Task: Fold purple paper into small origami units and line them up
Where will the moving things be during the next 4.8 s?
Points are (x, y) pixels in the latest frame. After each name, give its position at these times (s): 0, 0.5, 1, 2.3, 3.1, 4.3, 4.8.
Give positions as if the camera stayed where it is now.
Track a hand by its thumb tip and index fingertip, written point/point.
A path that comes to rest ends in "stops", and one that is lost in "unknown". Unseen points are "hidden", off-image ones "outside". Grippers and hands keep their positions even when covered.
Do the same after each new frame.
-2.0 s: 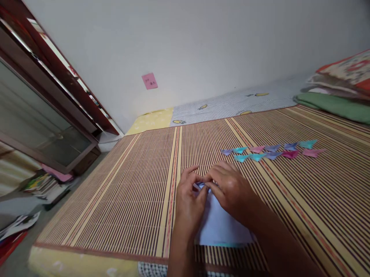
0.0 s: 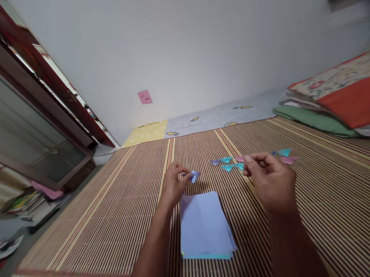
small folded purple origami unit: (194, 176) (215, 170) hidden (216, 174) stops
purple paper sheet: (204, 222) (204, 222) (204, 222) (204, 222) (202, 217) outside outside
left hand: (190, 173)/(191, 175) (215, 164)/(213, 160) unknown
right hand: (244, 157)/(246, 160) (262, 153)/(262, 156) (262, 152)/(260, 156) (235, 220)/(223, 214) (224, 224)/(220, 231) outside outside

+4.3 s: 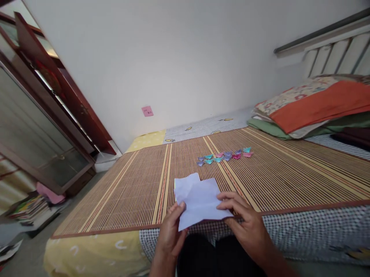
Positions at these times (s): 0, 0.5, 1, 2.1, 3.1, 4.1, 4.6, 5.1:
purple paper sheet: (203, 202) (211, 207) (212, 209) (220, 209) (234, 232) (217, 207) (201, 206) (203, 205)
left hand: (188, 202)/(188, 198) (201, 212)/(201, 207) (196, 209)/(194, 205) (218, 218)/(202, 201) (226, 230)/(228, 223) (200, 207)/(210, 212) (201, 210)/(196, 209) (203, 211)/(206, 211)
right hand: (226, 212)/(219, 212) (223, 206)/(229, 216) (222, 214)/(223, 204) (223, 216)/(220, 196) (235, 213)/(232, 216) (229, 216)/(231, 214) (234, 213)/(231, 194) (226, 220)/(222, 224)

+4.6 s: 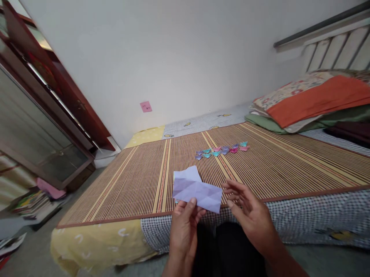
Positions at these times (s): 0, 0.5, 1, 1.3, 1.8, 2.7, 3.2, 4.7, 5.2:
purple paper sheet: (198, 194) (200, 193) (202, 196) (200, 195) (205, 193) (210, 208) (210, 206) (217, 210) (223, 206)
left hand: (198, 197)/(194, 197) (200, 198)/(203, 199) (210, 200)/(211, 199) (207, 200)/(204, 201) (209, 202)/(211, 198) (202, 201)/(199, 192) (206, 202)/(205, 200) (219, 212)/(226, 220) (222, 205)/(229, 216)
right hand: (229, 199)/(226, 182) (221, 205)/(217, 209) (219, 201)/(222, 211) (221, 201)/(225, 211) (216, 201)/(215, 193) (226, 214)/(215, 213) (223, 213)/(212, 218) (224, 211)/(234, 223) (256, 205)/(248, 213)

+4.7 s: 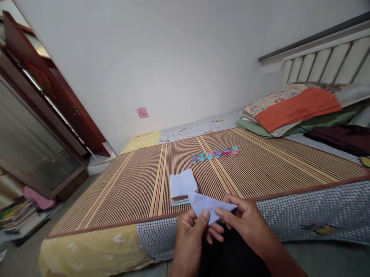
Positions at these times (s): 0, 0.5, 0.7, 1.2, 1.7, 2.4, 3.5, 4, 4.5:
purple paper sheet: (209, 207) (214, 203) (216, 204) (210, 200) (208, 199) (204, 204) (201, 205) (201, 207) (198, 203)
left hand: (210, 207)/(217, 215) (213, 201)/(220, 212) (217, 204)/(223, 217) (212, 201)/(216, 209) (212, 201)/(218, 213) (210, 201)/(212, 214) (201, 198)/(201, 207) (205, 200)/(205, 209) (200, 196)/(200, 202)
right hand: (215, 207)/(224, 218) (241, 199)/(236, 208) (217, 212)/(216, 220) (222, 206)/(222, 198) (226, 206)/(223, 210) (218, 205)/(222, 219) (209, 214)/(212, 211) (212, 205)/(219, 227) (214, 208)/(211, 198)

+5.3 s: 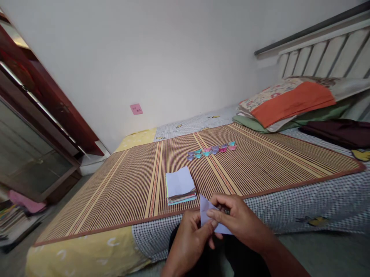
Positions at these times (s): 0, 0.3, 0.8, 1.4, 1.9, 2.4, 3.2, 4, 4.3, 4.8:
purple paper sheet: (212, 216) (214, 210) (215, 212) (207, 214) (202, 209) (204, 205) (205, 207) (210, 209) (206, 207) (205, 207)
left hand: (220, 214)/(223, 235) (209, 205)/(209, 214) (210, 206)/(212, 214) (205, 205)/(211, 210) (201, 201)/(203, 201) (198, 199)/(202, 207) (203, 200)/(194, 187) (209, 209)/(206, 196) (208, 205)/(199, 189) (203, 201)/(191, 186)
right hand: (206, 208)/(210, 215) (207, 201)/(211, 209) (210, 191)/(211, 202) (217, 187)/(205, 188) (203, 210)/(200, 202) (210, 215)/(204, 209) (210, 197)/(207, 205) (226, 200)/(211, 198) (222, 204)/(207, 202) (220, 198)/(212, 195)

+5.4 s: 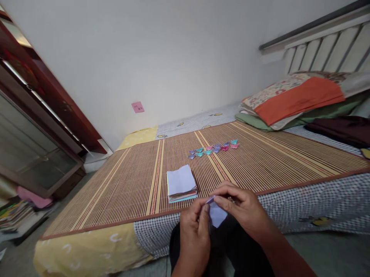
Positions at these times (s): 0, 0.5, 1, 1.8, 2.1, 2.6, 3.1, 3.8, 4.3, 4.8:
purple paper sheet: (217, 212) (216, 214) (220, 211) (214, 209) (206, 198) (211, 201) (210, 195) (212, 200) (212, 200) (216, 204)
left hand: (211, 203)/(218, 200) (218, 204)/(216, 212) (211, 203)/(218, 204) (212, 198)/(216, 204) (205, 194)/(205, 197) (216, 200)/(214, 198) (209, 196)/(210, 195) (207, 197)/(203, 191) (208, 198)/(204, 192) (207, 201)/(209, 193)
right hand: (214, 197)/(211, 199) (214, 197)/(211, 199) (217, 191)/(218, 197) (212, 193)/(210, 197) (211, 194)/(214, 198) (209, 197)/(214, 204) (218, 195)/(217, 180) (224, 198)/(220, 197) (226, 200)/(219, 200) (230, 198)/(224, 202)

